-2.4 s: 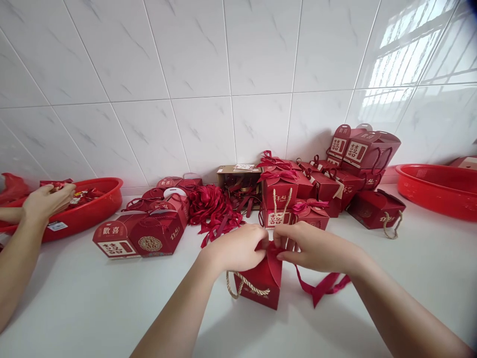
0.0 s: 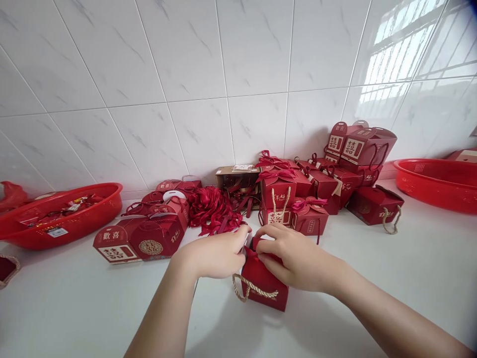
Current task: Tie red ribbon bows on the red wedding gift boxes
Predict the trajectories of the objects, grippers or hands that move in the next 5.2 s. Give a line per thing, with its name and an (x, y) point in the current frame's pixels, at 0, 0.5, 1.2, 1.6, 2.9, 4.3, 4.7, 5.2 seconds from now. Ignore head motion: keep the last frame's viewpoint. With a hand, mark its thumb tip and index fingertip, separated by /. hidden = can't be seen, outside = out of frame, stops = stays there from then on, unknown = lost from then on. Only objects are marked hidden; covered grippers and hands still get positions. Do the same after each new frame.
red gift box with gold rope handles: (265, 279) (271, 281) (270, 279) (268, 276) (268, 276) outside outside outside
red satin ribbon: hidden (251, 249) (249, 249) (250, 249) (265, 254) (266, 291) (259, 284) (265, 309)
left hand: (240, 255)/(245, 250) (246, 259)/(251, 247) (245, 247)/(235, 261) (197, 211)/(198, 192) (217, 257)/(212, 265) (245, 353)/(256, 354) (217, 315)/(217, 286) (182, 264)/(182, 254)
right hand: (266, 255)/(264, 265) (264, 251)/(259, 256) (262, 248)/(259, 250) (319, 259)/(311, 257) (322, 259)/(317, 250) (298, 307)/(293, 318) (317, 277)/(300, 274) (341, 243)/(329, 240)

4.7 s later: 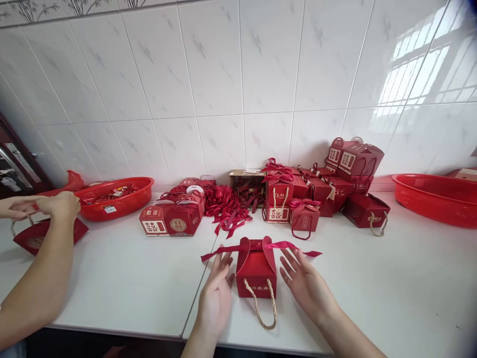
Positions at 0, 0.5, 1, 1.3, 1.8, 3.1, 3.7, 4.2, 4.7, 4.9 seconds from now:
red satin ribbon: (256, 247) (258, 246) (259, 249) (257, 252) (258, 251) (252, 210) (255, 258) (254, 259) (257, 262) (258, 264)
left hand: (227, 262)/(227, 248) (213, 217)/(211, 214) (233, 185)/(237, 185) (235, 184)/(241, 184) (231, 181)/(237, 181) (249, 203)/(253, 197) (201, 273)/(206, 271) (242, 263)/(238, 255) (237, 258)/(231, 273) (234, 269)/(228, 274)
right hand: (298, 248)/(287, 247) (311, 218)/(305, 219) (279, 186)/(271, 188) (280, 178)/(269, 181) (285, 181)/(283, 187) (271, 214)/(255, 207) (316, 256)/(314, 249) (269, 260)/(264, 241) (277, 257)/(283, 260) (290, 269)/(309, 278)

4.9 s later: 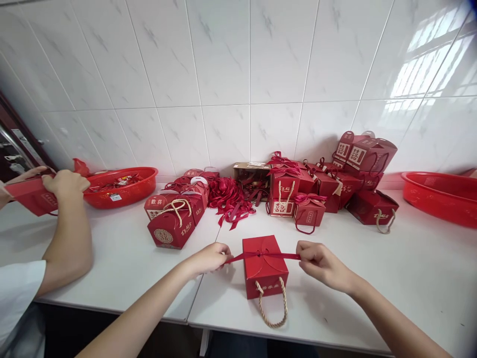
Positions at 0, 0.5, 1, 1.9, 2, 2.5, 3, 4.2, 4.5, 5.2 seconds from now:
red gift box with gold rope handles: (265, 266) (277, 297) (274, 281) (275, 278) (276, 279) (274, 283) (273, 291) (267, 284) (266, 284) (320, 272)
red satin ribbon: (262, 255) (271, 258) (273, 258) (273, 260) (274, 260) (269, 264) (274, 268) (265, 266) (265, 269) (313, 256)
left hand: (238, 258)/(232, 263) (270, 253)/(276, 262) (261, 268)/(273, 256) (248, 252)/(249, 259) (253, 252)/(251, 262) (263, 250)/(253, 272) (269, 266)/(247, 274) (250, 254)/(235, 273) (249, 259)/(233, 277) (253, 272)/(251, 241)
right hand: (295, 261)/(314, 270) (274, 261)/(281, 266) (275, 264)/(284, 266) (292, 261)/(299, 261) (293, 261)/(299, 261) (287, 257)/(283, 262) (294, 271)/(288, 265) (295, 264)/(299, 276) (296, 272)/(301, 283) (331, 291)/(316, 254)

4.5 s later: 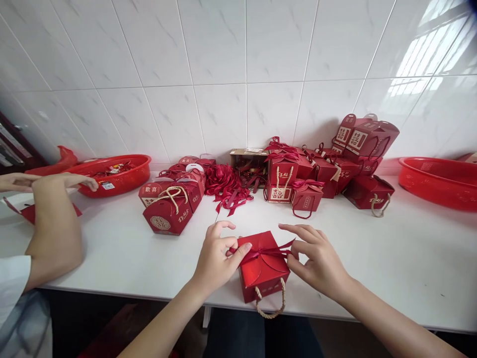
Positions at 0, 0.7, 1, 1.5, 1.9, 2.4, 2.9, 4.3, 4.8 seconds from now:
red gift box with gold rope handles: (263, 266) (319, 245) (349, 208) (332, 190) stops
red satin ribbon: (262, 253) (310, 236) (348, 196) (332, 182) stops
red gift box with gold rope handles: (168, 213) (168, 213) (168, 213) (168, 213) (168, 213) (168, 213) (168, 213) (168, 213) (180, 219)
left hand: (247, 243)/(230, 261) (250, 255)/(248, 227) (218, 266)/(217, 240) (215, 269)/(214, 243) (217, 264)/(213, 242) (217, 263)/(215, 247) (215, 259)/(217, 256) (182, 239)/(154, 232) (174, 222)/(141, 214)
right hand: (292, 255)/(297, 264) (326, 271)/(312, 238) (353, 218)/(352, 201) (330, 198)/(350, 180) (311, 208)/(313, 214) (304, 209)/(303, 212) (261, 218)/(254, 215) unknown

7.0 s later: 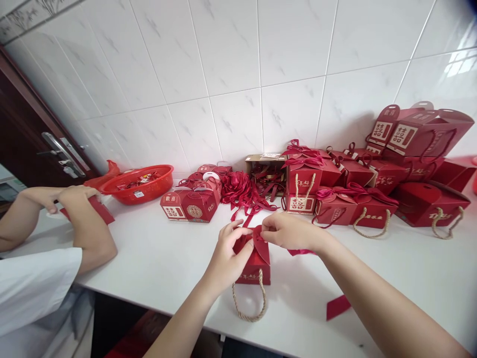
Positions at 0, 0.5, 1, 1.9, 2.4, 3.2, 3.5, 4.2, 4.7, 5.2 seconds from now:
red gift box with gold rope handles: (251, 258) (254, 258) (255, 257) (266, 263) (269, 264) (266, 261) (264, 262) (265, 258) (264, 262) (264, 262)
red satin ribbon: (304, 252) (295, 249) (295, 252) (292, 259) (301, 271) (278, 238) (273, 243) (271, 247) (276, 242) (269, 240)
left hand: (253, 241)/(256, 237) (248, 235)/(250, 243) (245, 232)/(244, 226) (239, 247)/(235, 245) (237, 242)/(237, 239) (206, 250)/(204, 250) (242, 235)/(244, 241) (250, 242)/(242, 256) (235, 242)/(235, 250) (227, 240)/(231, 238)
right hand: (268, 237)/(275, 239) (262, 225)/(265, 230) (259, 216)/(258, 219) (250, 232)/(252, 242) (246, 243)/(243, 243) (273, 224)/(276, 230) (278, 238)/(280, 241) (293, 244)/(308, 258) (305, 231)/(311, 244) (303, 233)/(294, 239)

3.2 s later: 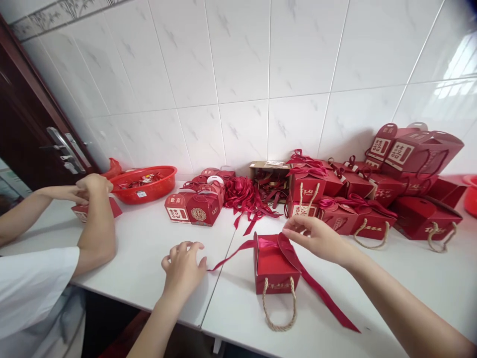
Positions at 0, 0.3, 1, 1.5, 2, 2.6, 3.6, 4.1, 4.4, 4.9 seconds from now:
red satin ribbon: (283, 244) (280, 248) (278, 252) (282, 248) (276, 245) (275, 243) (274, 245) (272, 203) (269, 211) (268, 220)
left hand: (213, 252)/(211, 252) (251, 239)/(252, 245) (258, 246)/(249, 259) (243, 246)/(242, 254) (236, 243)/(238, 241) (227, 199)/(232, 201) (260, 178)/(268, 188) (282, 203)/(279, 213) (265, 210)/(263, 225) (229, 232)/(233, 231)
right hand: (282, 229)/(284, 235) (285, 244)/(285, 247) (300, 250)/(313, 264) (311, 238)/(316, 251) (310, 239)/(299, 245) (317, 211)/(314, 215) (295, 170)/(289, 180) (282, 201)/(268, 198) (286, 212)/(270, 213) (324, 213)/(314, 209)

